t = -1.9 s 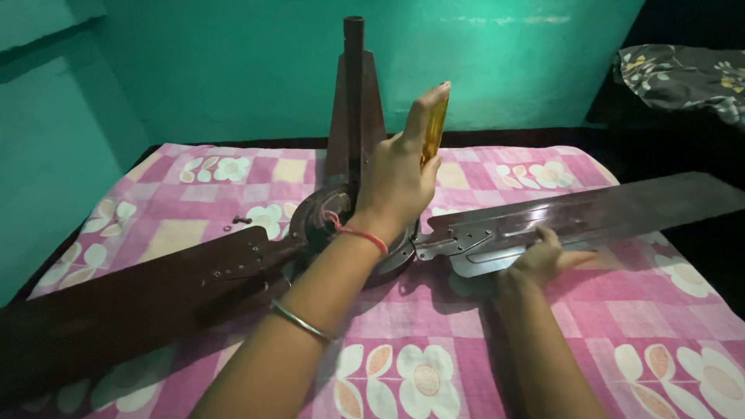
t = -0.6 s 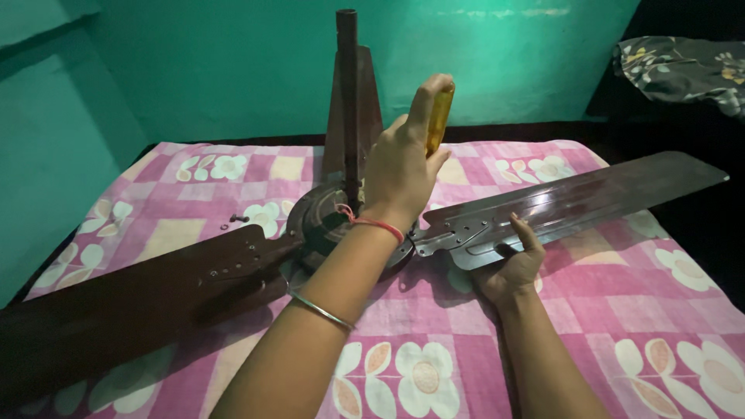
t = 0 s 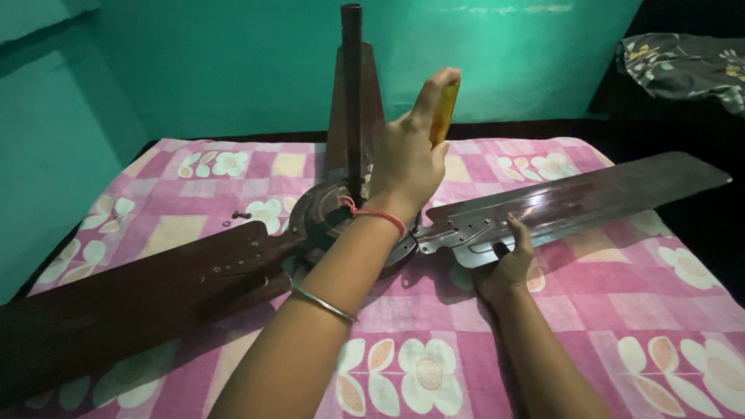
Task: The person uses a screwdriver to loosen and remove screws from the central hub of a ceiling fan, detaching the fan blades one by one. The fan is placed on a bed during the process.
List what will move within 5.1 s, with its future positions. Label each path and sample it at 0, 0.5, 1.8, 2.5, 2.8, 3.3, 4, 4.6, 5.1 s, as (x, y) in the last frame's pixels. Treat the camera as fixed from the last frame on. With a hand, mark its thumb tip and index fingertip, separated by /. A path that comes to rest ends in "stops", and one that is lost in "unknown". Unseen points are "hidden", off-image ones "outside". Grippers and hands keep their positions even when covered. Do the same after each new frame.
left hand: (451, 140)/(453, 70) (442, 141)/(452, 68) (449, 134)/(457, 65) (452, 136)/(444, 73) (454, 132)/(456, 66) (439, 136)/(444, 65) (447, 138)/(443, 70) (454, 127)/(448, 71) (453, 126)/(436, 79)
right hand: (513, 220)/(498, 215) (489, 231)/(483, 229) (477, 237)/(470, 234) (480, 237)/(475, 235) stops

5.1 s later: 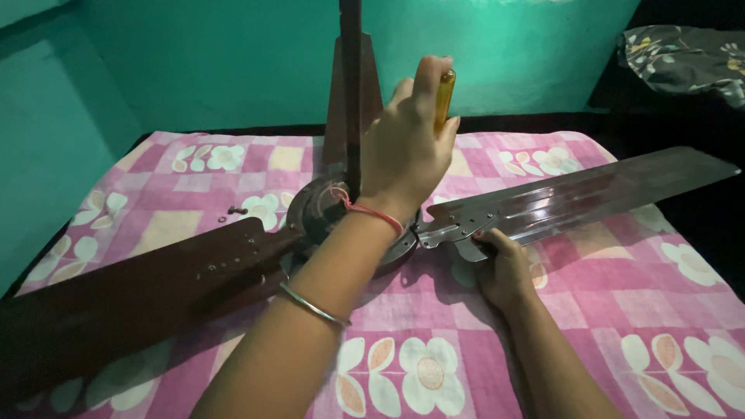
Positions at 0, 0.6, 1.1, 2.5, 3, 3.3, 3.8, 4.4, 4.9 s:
left hand: (457, 120)/(441, 69) (448, 112)/(448, 58) (461, 112)/(470, 55) (452, 111)/(455, 52) (456, 109)/(468, 52) (459, 116)/(470, 63) (468, 114)/(469, 58) (448, 113)/(449, 50) (457, 120)/(458, 54)

